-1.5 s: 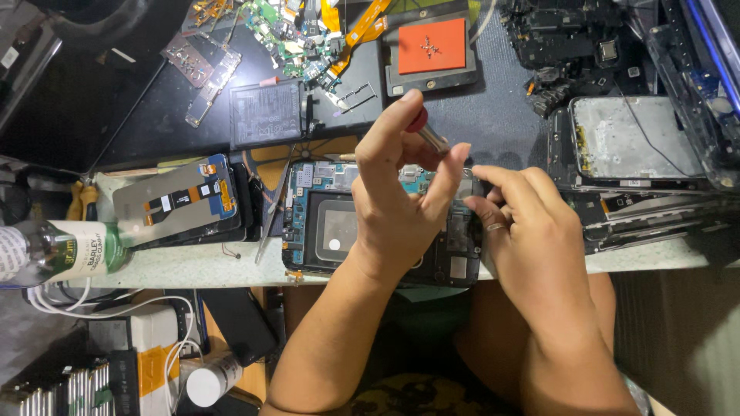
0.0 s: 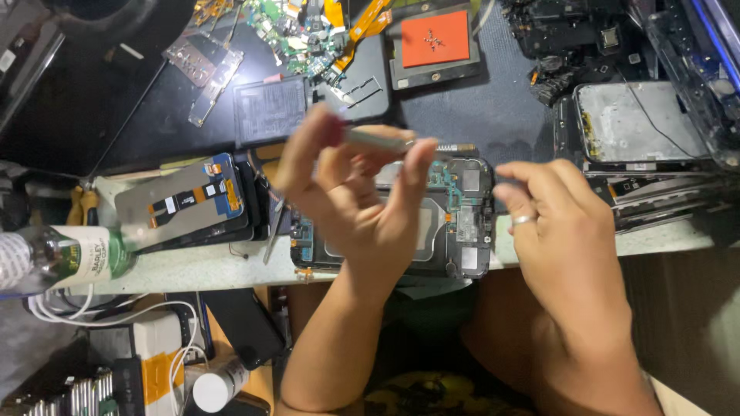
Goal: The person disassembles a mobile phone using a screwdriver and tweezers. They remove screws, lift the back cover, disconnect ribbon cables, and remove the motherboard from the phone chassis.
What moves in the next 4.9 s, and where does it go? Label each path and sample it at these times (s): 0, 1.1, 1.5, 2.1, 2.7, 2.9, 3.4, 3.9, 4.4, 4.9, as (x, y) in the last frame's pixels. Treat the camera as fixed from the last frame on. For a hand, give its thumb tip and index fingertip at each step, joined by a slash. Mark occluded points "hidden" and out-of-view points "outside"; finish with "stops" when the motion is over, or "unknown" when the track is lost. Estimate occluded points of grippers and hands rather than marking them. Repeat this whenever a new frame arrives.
red-capped precision screwdriver: (376, 140) (361, 216) (360, 215) (359, 213) (364, 213) (365, 209) (419, 170) (429, 172) (434, 253) (430, 315)
opened phone chassis with blue motherboard: (391, 217) (379, 220) (375, 216) (386, 215) (386, 215) (386, 215) (389, 217) (394, 217) (389, 223) (389, 223)
small black and silver speaker module: (471, 180) (473, 186) (462, 179) (458, 177) (467, 179) (466, 177) (464, 176) (474, 177) (460, 188) (448, 219)
left hand: (421, 148)/(326, 121) (389, 228)/(318, 183) (389, 229)/(318, 188) (386, 225)/(318, 184) (391, 225)/(318, 182) (392, 218)/(322, 176) (431, 172)/(418, 153) (438, 173)/(418, 183) (433, 221)/(437, 206) (417, 242)/(418, 256)
right hand: (500, 190)/(503, 169) (455, 196)/(473, 177) (454, 193)/(468, 163) (471, 182)/(484, 144) (475, 184)/(474, 162) (473, 183)/(468, 164) (465, 181)/(472, 152) (472, 175)/(497, 142) (483, 196)/(503, 166) (475, 205)/(478, 175)

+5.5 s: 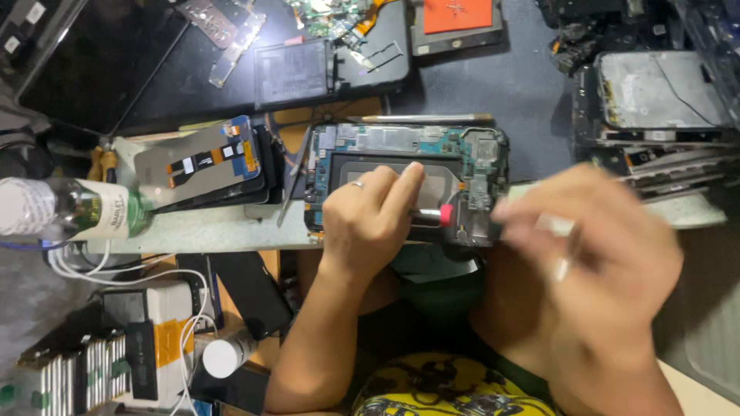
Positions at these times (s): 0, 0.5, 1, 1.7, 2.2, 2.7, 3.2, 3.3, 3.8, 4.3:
red-capped precision screwdriver: (419, 214) (423, 198) (426, 198) (421, 198) (423, 197) (422, 202) (411, 220) (410, 227) (407, 237) (409, 235)
opened phone chassis with blue motherboard: (407, 185) (417, 174) (418, 177) (414, 176) (415, 176) (413, 180) (408, 179) (408, 179) (404, 170) (404, 168)
small black and silver speaker module: (555, 228) (609, 408) hidden hidden hidden hidden hidden hidden hidden hidden
left hand: (410, 183)/(418, 166) (430, 169)/(430, 159) (432, 174)/(431, 162) (428, 177)/(427, 163) (430, 173)/(425, 163) (427, 177)/(424, 167) (407, 187)/(409, 176) (422, 200)/(407, 189) (436, 224)/(413, 197) (436, 220)/(415, 195)
right hand: (501, 230)/(503, 207) (621, 413)/(614, 405) (642, 399)/(651, 396) (661, 382)/(682, 400) (625, 362)/(637, 361) (622, 378)/(634, 379) (592, 348)/(614, 353) (579, 318)/(590, 316) (480, 111)/(479, 92) (491, 117)/(479, 92)

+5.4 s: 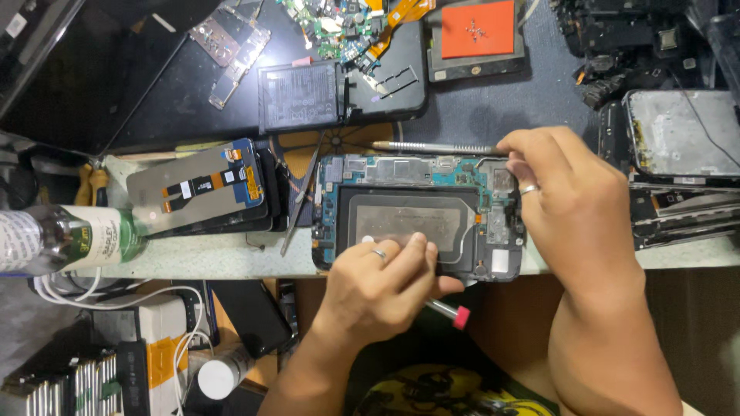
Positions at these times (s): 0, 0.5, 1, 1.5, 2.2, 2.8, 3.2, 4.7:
red-capped precision screwdriver: (435, 304) (444, 276) (490, 191) (507, 185) (451, 152) (342, 256) (435, 263) (484, 223)
left hand: (460, 284)/(429, 249) (449, 236)/(438, 226) (464, 176)/(458, 176) (482, 166)/(469, 172) (450, 175)/(431, 162) (362, 266)/(355, 248) (454, 266)/(436, 255) (500, 250)/(494, 231)
right hand: (515, 159)/(510, 145) (560, 134)/(562, 113) (528, 175)/(524, 151) (554, 195)/(528, 134) (510, 175)/(510, 152) (485, 169)/(480, 160) (482, 172)/(483, 164) (486, 176)/(487, 166)

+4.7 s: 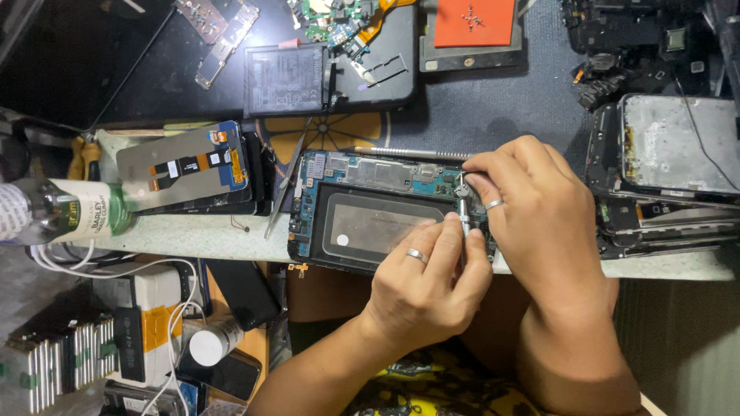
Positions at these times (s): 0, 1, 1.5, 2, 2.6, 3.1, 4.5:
red-capped precision screwdriver: (465, 225) (403, 224) (415, 217) (287, 235) (274, 232) (286, 201) (301, 170)
opened phone chassis with blue motherboard: (393, 216) (396, 217) (401, 215) (392, 217) (375, 219) (382, 219) (395, 209)
left hand: (478, 253)/(474, 234) (417, 245)/(425, 210) (428, 228)/(431, 197) (328, 222)/(307, 216) (310, 227)/(286, 222) (320, 214)/(295, 200) (329, 190)/(313, 169)
right hand: (473, 178)/(474, 168) (514, 162)/(516, 160) (511, 156)/(517, 151) (443, 212)/(460, 183) (438, 208)/(447, 165) (444, 200)/(444, 160) (470, 176)/(474, 150)

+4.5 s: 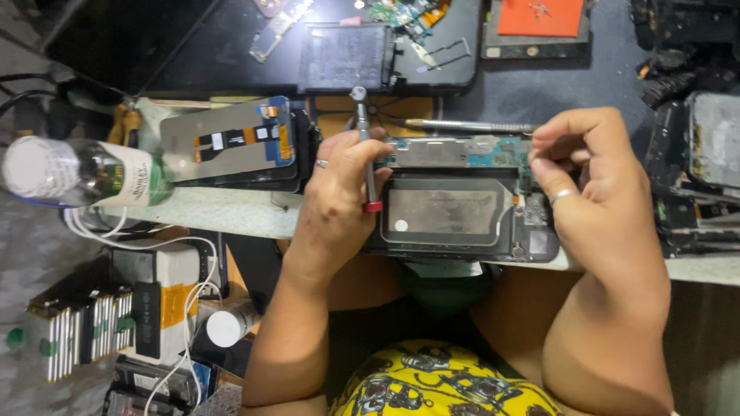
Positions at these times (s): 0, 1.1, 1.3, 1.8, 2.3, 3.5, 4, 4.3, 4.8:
red-capped precision screwdriver: (365, 148) (488, 256) (489, 222) (514, 212) (519, 208) (477, 230) (506, 211) (510, 207) (501, 206)
left hand: (387, 171)/(383, 146) (495, 282)/(511, 261) (508, 248)/(516, 227) (511, 250)/(536, 220) (518, 242)/(539, 218) (498, 244)/(488, 235) (523, 220)/(521, 215) (525, 214)/(524, 206) (510, 221)/(514, 206)
right hand: (533, 166)/(544, 139) (537, 162)/(550, 128) (541, 163)/(551, 130) (552, 161)/(548, 132) (557, 156)/(546, 132) (522, 176)/(551, 118) (521, 177)/(536, 135) stops

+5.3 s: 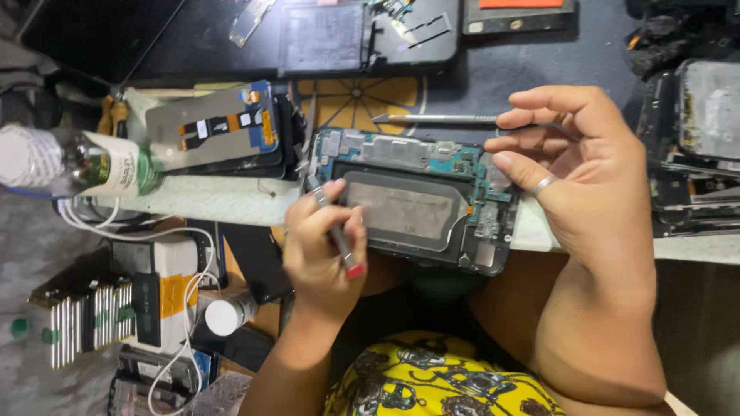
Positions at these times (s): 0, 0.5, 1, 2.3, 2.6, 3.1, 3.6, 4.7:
red-capped precision screwdriver: (328, 216) (351, 216) (297, 224) (286, 194) (301, 189) (323, 193) (344, 187) (316, 185)
opened phone chassis with blue motherboard: (409, 201) (424, 192) (420, 196) (423, 189) (426, 187) stops
left hand: (359, 208)/(343, 209) (382, 222)/(367, 211) (339, 222)/(312, 221) (318, 191)/(299, 182) (325, 192)/(306, 179) (337, 193)/(327, 183) (349, 193)/(343, 195) (339, 186)/(322, 178)
right hand: (494, 161)/(518, 103) (460, 174)/(475, 127) (473, 171)/(491, 105) (486, 163)/(498, 137) (483, 159)/(498, 133) (487, 162)/(495, 131) (480, 166)/(484, 127) (477, 168)/(492, 133)

